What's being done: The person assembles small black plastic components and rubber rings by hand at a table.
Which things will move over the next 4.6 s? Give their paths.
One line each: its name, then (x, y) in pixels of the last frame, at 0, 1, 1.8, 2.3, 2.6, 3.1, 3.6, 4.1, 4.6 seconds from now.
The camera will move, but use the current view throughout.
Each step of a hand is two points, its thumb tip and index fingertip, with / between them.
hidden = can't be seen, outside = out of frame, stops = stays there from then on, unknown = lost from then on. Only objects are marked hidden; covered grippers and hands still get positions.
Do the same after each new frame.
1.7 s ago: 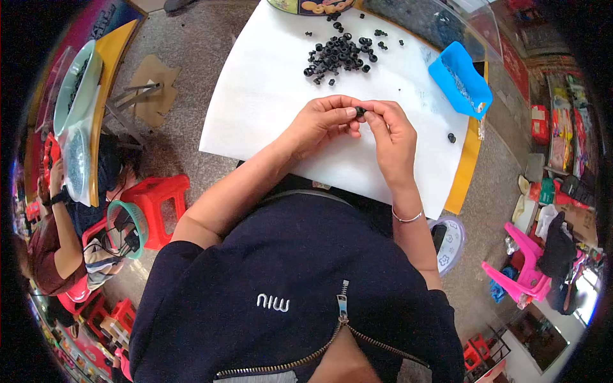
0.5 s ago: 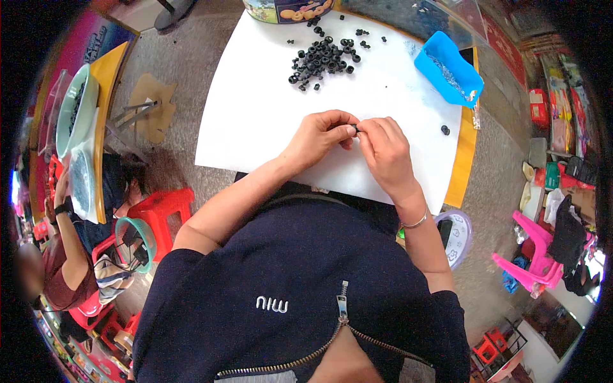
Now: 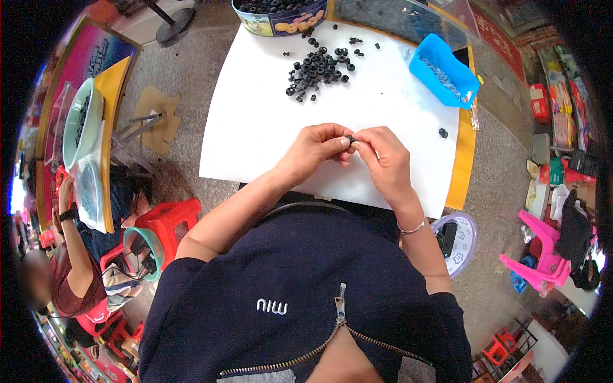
black plastic ring: (351, 140) (350, 155) hidden hidden hidden hidden hidden hidden hidden
black plastic ring: hidden hidden hidden hidden hidden (354, 85) (363, 131) (356, 125) (360, 124)
left hand: (348, 140)/(354, 138) (353, 154)/(357, 163) (332, 104)/(344, 109) outside (373, 28)/(373, 28) (352, 91)/(354, 84) (359, 129)/(365, 129) (350, 122)/(359, 120) (354, 121)/(362, 118)
right hand: (360, 143)/(360, 137) (355, 161)/(357, 155) (363, 149)/(366, 145) (358, 153)/(360, 148) (361, 152)/(363, 147) (362, 151)/(363, 145) (372, 138)/(372, 128) (415, 114)/(419, 106) (368, 126)/(368, 121)

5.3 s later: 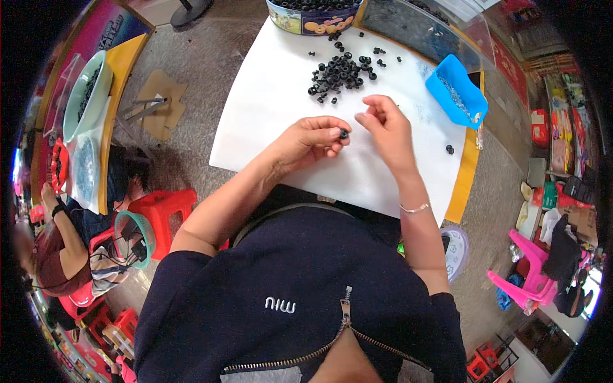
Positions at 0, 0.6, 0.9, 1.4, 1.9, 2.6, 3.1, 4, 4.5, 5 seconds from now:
black plastic ring: (344, 134) (330, 123) (347, 131) (354, 139) (358, 148) hidden hidden hidden hidden hidden
small black plastic plug: hidden (342, 120) (352, 133) (358, 141) hidden hidden hidden hidden hidden hidden
left hand: (339, 132)/(349, 130) (322, 120)/(333, 119) (342, 128)/(349, 127) (350, 134)/(357, 134) (359, 145)/(362, 145) (348, 124)/(360, 127) (422, 4)/outside (335, 88)/(343, 78) (346, 101)/(355, 96) (350, 116)/(358, 107)
right hand: (359, 117)/(364, 105) (347, 125)/(344, 117) (357, 136)/(354, 128) (363, 145)/(363, 137) (362, 151)/(361, 144) (374, 148)/(375, 140) (374, 152)/(372, 145) stops

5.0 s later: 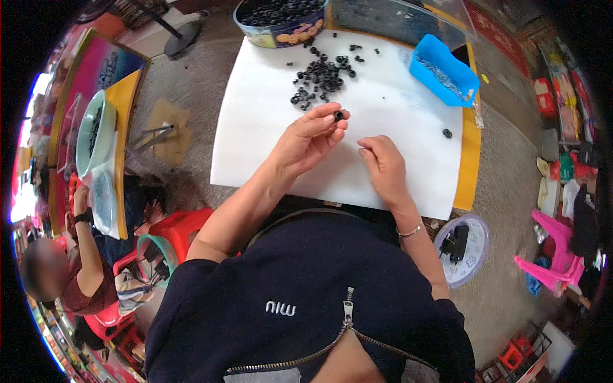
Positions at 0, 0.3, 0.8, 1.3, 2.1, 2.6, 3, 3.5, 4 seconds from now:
black plastic ring: (338, 116) (337, 122) (352, 130) (353, 130) (352, 147) (320, 134) (328, 125) (337, 131) (346, 136)
small black plastic plug: hidden hidden hidden hidden hidden (325, 99) (333, 122) (342, 132) (351, 137)
left hand: (327, 117)/(334, 107) (330, 122)/(336, 114) (346, 131)/(353, 123) (346, 130)/(354, 123) (345, 146)/(355, 140) (312, 135)/(322, 129) (319, 126)/(329, 120) (331, 129)/(338, 126) (340, 134)/(347, 131)

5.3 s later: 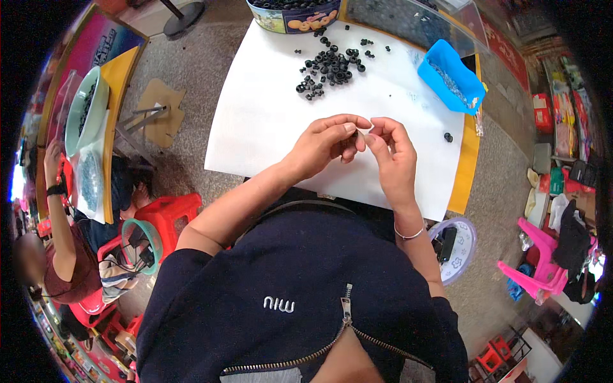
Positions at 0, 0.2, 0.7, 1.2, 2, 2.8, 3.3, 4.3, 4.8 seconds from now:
left hand: (352, 125)/(368, 129) (350, 129)/(364, 133) (350, 105)/(358, 106) outside (348, 120)/(359, 94) (317, 113)/(324, 98) (341, 116)/(352, 107) (354, 124)/(366, 126) (349, 116)/(363, 112)
right hand: (370, 137)/(373, 125) (364, 134)/(364, 122) (369, 133)/(365, 125) (365, 138)/(362, 133) (362, 139)/(361, 134) (363, 138)/(364, 133) (361, 139)/(361, 134) (424, 110)/(426, 106) (390, 123)/(384, 116)

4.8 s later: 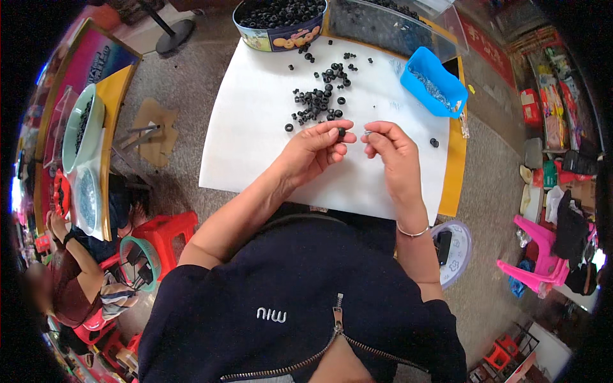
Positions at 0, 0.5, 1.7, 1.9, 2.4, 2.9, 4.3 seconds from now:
blue plastic bin: (434, 83) (434, 83) (434, 83) (434, 84) (427, 88) (412, 97) (427, 93)
left hand: (335, 130)/(349, 125) (337, 136)/(347, 132) (330, 141)/(340, 130) (327, 144)/(341, 133) (374, 112)/(378, 89) (383, 58)/(391, 65) (369, 54)/(387, 63)
right hand: (375, 134)/(369, 128) (367, 137)/(363, 130) (433, 117)/(443, 110) (453, 96)/(465, 97) (446, 104)/(449, 101) (429, 110)/(441, 105) (438, 118)/(460, 112)

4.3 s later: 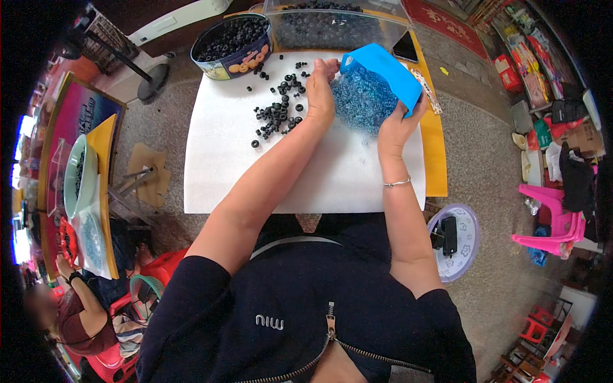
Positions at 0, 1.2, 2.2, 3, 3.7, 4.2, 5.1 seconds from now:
blue plastic bin: (381, 79) (373, 62) (387, 67) (403, 71) (392, 67) (381, 68) (383, 65)
left hand: (314, 58)/(337, 62) (344, 82)/(336, 73) (345, 80)/(343, 70) (353, 69)/(354, 63) (375, 104)/(376, 92) (358, 98)/(356, 89) (341, 117)/(341, 102)
right hand: (399, 100)/(420, 87) (392, 66)/(392, 65) (407, 78)/(406, 80) (422, 82)/(419, 88) (415, 76)/(412, 84) (402, 77)/(402, 85) (395, 102)/(393, 98)

